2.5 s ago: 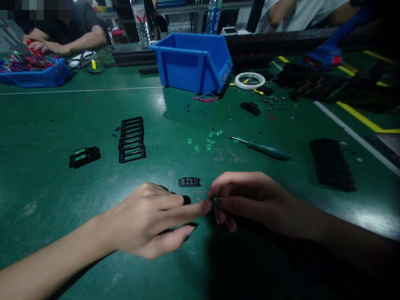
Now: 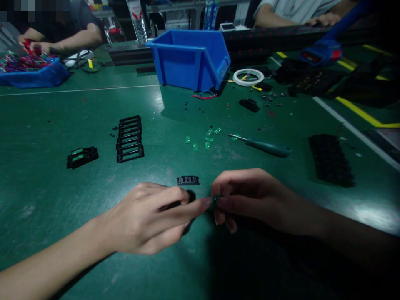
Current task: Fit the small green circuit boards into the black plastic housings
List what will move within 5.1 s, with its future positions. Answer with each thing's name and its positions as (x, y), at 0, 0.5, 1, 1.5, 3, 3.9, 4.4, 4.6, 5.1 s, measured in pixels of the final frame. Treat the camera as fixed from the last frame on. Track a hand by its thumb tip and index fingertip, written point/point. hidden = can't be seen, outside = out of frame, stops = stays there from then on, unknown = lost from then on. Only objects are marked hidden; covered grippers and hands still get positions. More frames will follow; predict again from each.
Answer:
small green circuit board: (214, 201) (215, 201) (215, 203) (214, 205) hidden hidden hidden (201, 227) (203, 226)
left hand: (184, 220)/(208, 204) (185, 223)/(208, 203) (185, 220)/(208, 202) (186, 224)/(207, 202) (196, 238)/(211, 221) (198, 237)/(207, 226) (196, 235)/(206, 222) (195, 235)/(205, 219) (197, 238)/(204, 218)
right hand: (218, 203)/(217, 206) (218, 202)/(216, 208) (218, 207)/(214, 210) (219, 211)/(212, 209) (214, 239)/(211, 237) (211, 236)/(212, 238) (210, 231)/(208, 234) stops

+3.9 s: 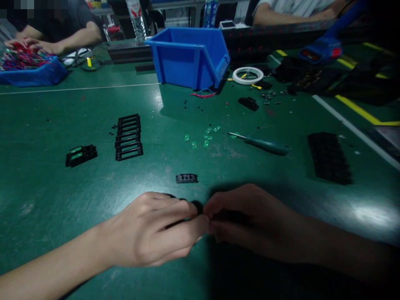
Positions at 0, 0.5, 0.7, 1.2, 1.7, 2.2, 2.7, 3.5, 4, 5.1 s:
small green circuit board: hidden hidden (199, 224) (201, 224) (200, 223) (201, 223) (200, 221) (195, 208) (195, 206) (190, 198)
left hand: (196, 234)/(205, 224) (194, 232)/(204, 219) (193, 232)/(203, 217) (195, 235)/(202, 216) (191, 234)/(201, 215) (190, 231)/(202, 213) (190, 233)/(202, 213) (191, 222)/(195, 206) (190, 218)/(196, 203) (187, 209)/(189, 197)
right hand: (209, 234)/(210, 235) (208, 228)/(206, 231) (210, 227)/(206, 230) (210, 229)/(208, 229) (208, 224)/(206, 227) (208, 224)/(207, 227) (209, 222)/(205, 225) (210, 223)/(204, 225) (209, 226)/(202, 225) (212, 220)/(192, 195)

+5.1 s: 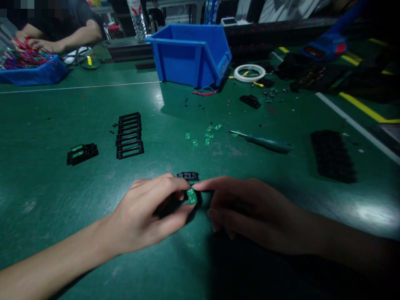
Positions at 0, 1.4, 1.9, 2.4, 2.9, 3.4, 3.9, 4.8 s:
left hand: (188, 206)/(190, 194) (187, 207)/(189, 191) (187, 207)/(191, 192) (191, 215)/(199, 197) (194, 216)/(191, 196) (194, 213)/(189, 198) (193, 211)/(189, 197) (191, 209)/(188, 196)
right hand: (214, 217)/(193, 193) (215, 219)/(194, 192) (216, 221)/(193, 192) (215, 226)/(197, 213) (215, 228)/(197, 216) (217, 227)/(194, 202) (218, 225)/(192, 200) (218, 225)/(191, 198)

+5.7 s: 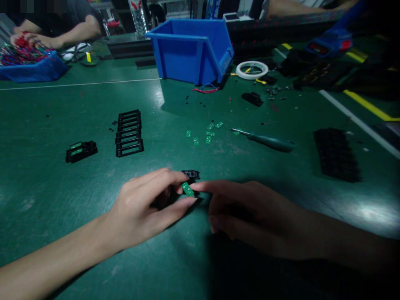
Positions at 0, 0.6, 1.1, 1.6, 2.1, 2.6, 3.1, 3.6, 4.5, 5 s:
small green circuit board: (188, 190) (188, 185) (188, 184) (183, 177) (184, 176) (184, 175) (184, 176) (184, 176) (187, 168) (187, 167)
left hand: (191, 202)/(191, 183) (189, 197)/(191, 177) (187, 195)/(191, 176) (184, 185)/(183, 175) (184, 182)/(185, 173) (183, 182)/(184, 173) (184, 182)/(183, 175) (185, 182)/(180, 176) (177, 178)/(178, 173) (177, 178)/(181, 173)
right hand: (218, 223)/(192, 188) (217, 224)/(191, 183) (217, 223)/(191, 181) (216, 222)/(194, 176) (211, 203)/(194, 183) (207, 205)/(186, 184) (207, 206)/(188, 192) (207, 205)/(188, 192) (206, 205)/(188, 179) (207, 203)/(195, 176)

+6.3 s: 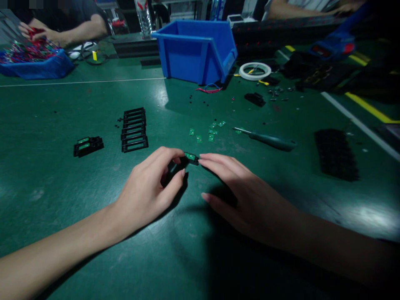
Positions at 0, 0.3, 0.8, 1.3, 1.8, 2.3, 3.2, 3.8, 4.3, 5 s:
small green circuit board: (190, 157) (192, 156) (193, 158) (192, 159) (187, 160) (188, 162) (186, 166) (187, 167) (188, 165) (186, 161)
black plastic housing: (190, 159) (191, 158) (192, 160) (192, 160) (186, 162) (187, 165) (186, 169) (187, 168) (187, 168) (186, 164)
black plastic slotted frame: (135, 146) (135, 146) (135, 146) (135, 146) (135, 146) (135, 146) hidden hidden (166, 158) (161, 158)
left hand: (182, 173)/(186, 158) (182, 173)/(185, 151) (185, 174)/(187, 156) (184, 173)/(187, 157) (182, 165)/(186, 153) (176, 164)/(180, 156) (142, 153)/(137, 152) (146, 150)/(140, 147) (166, 167)/(164, 162) (165, 170)/(163, 166)
right hand: (208, 196)/(198, 162) (208, 196)/(197, 167) (205, 195)/(199, 164) (203, 192)/(197, 164) (204, 194)/(193, 167) (201, 194)/(195, 172) (203, 195)/(210, 194) (203, 196)/(212, 198) (203, 195)/(212, 197) (200, 194)/(189, 174)

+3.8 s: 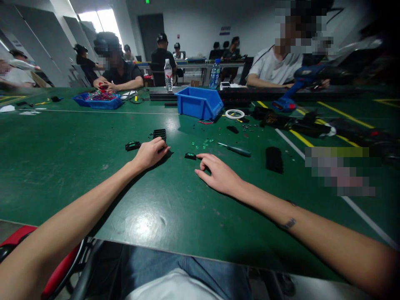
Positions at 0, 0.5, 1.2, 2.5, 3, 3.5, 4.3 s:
black plastic slotted frame: hidden (178, 156) (176, 155) (176, 154) (180, 150) (186, 156) (187, 157)
left hand: (169, 149)/(165, 148) (179, 157)/(178, 155) (179, 159)/(177, 158) (177, 157)/(177, 157) (184, 154)/(183, 154) (190, 160)/(191, 158) (191, 163)/(194, 157)
right hand: (198, 171)/(203, 172) (198, 171)/(203, 172) (197, 171)/(192, 162) (197, 171)/(191, 163) (197, 171)/(190, 163) (197, 171)/(190, 164) (197, 171)/(191, 159)

